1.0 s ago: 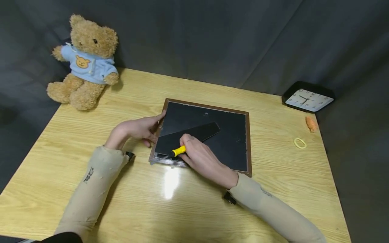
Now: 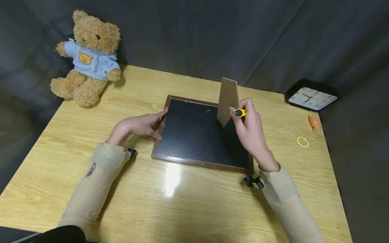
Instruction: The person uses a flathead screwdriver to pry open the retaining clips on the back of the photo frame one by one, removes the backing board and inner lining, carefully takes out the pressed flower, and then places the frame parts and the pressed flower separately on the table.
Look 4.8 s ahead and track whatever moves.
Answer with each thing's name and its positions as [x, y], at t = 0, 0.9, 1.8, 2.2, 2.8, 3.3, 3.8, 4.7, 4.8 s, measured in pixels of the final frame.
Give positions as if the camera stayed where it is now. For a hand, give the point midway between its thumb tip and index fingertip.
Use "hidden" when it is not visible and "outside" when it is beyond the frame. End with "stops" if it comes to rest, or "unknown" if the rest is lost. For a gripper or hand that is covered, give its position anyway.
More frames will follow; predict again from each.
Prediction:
yellow-handled flathead screwdriver: [238, 113] [232, 125] [191, 136] [189, 128] [185, 128] [181, 133] [179, 133] stops
right hand: [236, 111] [230, 120] [200, 131] [198, 120] [190, 112] [183, 116] [180, 117] [178, 118] [177, 120]

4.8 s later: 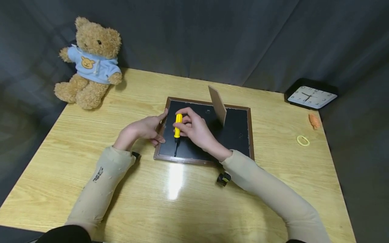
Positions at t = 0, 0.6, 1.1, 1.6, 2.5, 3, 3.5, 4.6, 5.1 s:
yellow-handled flathead screwdriver: [177, 135] [177, 143] [180, 136] [171, 144] [187, 140] [200, 158] [244, 159] [262, 150] [263, 138]
left hand: [167, 125] [167, 125] [167, 125] [167, 124] [168, 125] [168, 125] [166, 132] [165, 117] [164, 126]
right hand: [176, 121] [176, 133] [180, 127] [167, 148] [190, 134] [206, 153] [262, 157] [256, 161] [261, 150]

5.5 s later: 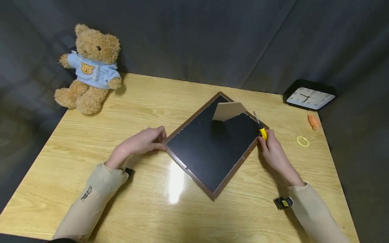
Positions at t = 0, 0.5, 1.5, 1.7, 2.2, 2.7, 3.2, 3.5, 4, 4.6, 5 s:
yellow-handled flathead screwdriver: [262, 130] [257, 119] [280, 101] [276, 92] [262, 127] [243, 164] [239, 148] [229, 138] [213, 125] [209, 127] [209, 128]
left hand: [168, 145] [178, 156] [184, 139] [184, 139] [184, 140] [184, 140] [185, 138] [184, 135] stops
right hand: [265, 135] [258, 125] [275, 106] [266, 99] [259, 136] [245, 171] [245, 154] [240, 139] [228, 125] [224, 129] [223, 128]

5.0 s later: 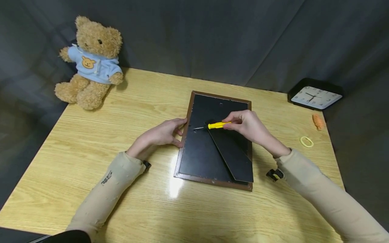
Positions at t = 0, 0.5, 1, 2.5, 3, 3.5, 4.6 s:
yellow-handled flathead screwdriver: [212, 126] [212, 127] [213, 125] [211, 125] [211, 126] [211, 126] [202, 116]
right hand: [226, 126] [227, 127] [227, 125] [225, 125] [226, 127] [225, 127] [208, 111]

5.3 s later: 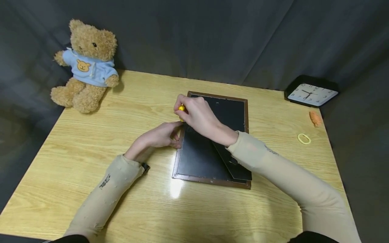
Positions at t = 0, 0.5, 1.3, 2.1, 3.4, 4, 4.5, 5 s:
yellow-handled flathead screwdriver: [182, 115] [215, 103] [286, 147] [296, 169] [299, 174] [299, 174] hidden hidden
brown wooden photo frame: [215, 138] [215, 138] [214, 137] [214, 138] [209, 135] [197, 128] stops
black backing board with stand: [215, 138] [215, 138] [214, 137] [214, 138] [209, 135] [197, 128] stops
left hand: [185, 135] [183, 134] [183, 134] [183, 134] [179, 131] [168, 123] stops
right hand: [178, 111] [224, 97] [299, 156] [304, 176] [249, 156] [235, 145] [229, 96] [229, 93]

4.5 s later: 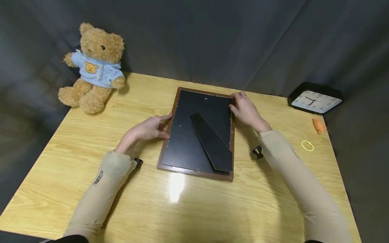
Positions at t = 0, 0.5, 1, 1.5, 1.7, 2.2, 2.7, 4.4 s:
black backing board with stand: [201, 132] [201, 132] [201, 132] [201, 133] [201, 133] [201, 132] [202, 131] [243, 131]
right hand: [233, 101] [233, 98] [232, 97] [232, 98] [232, 98] [232, 96] [233, 103] [284, 134]

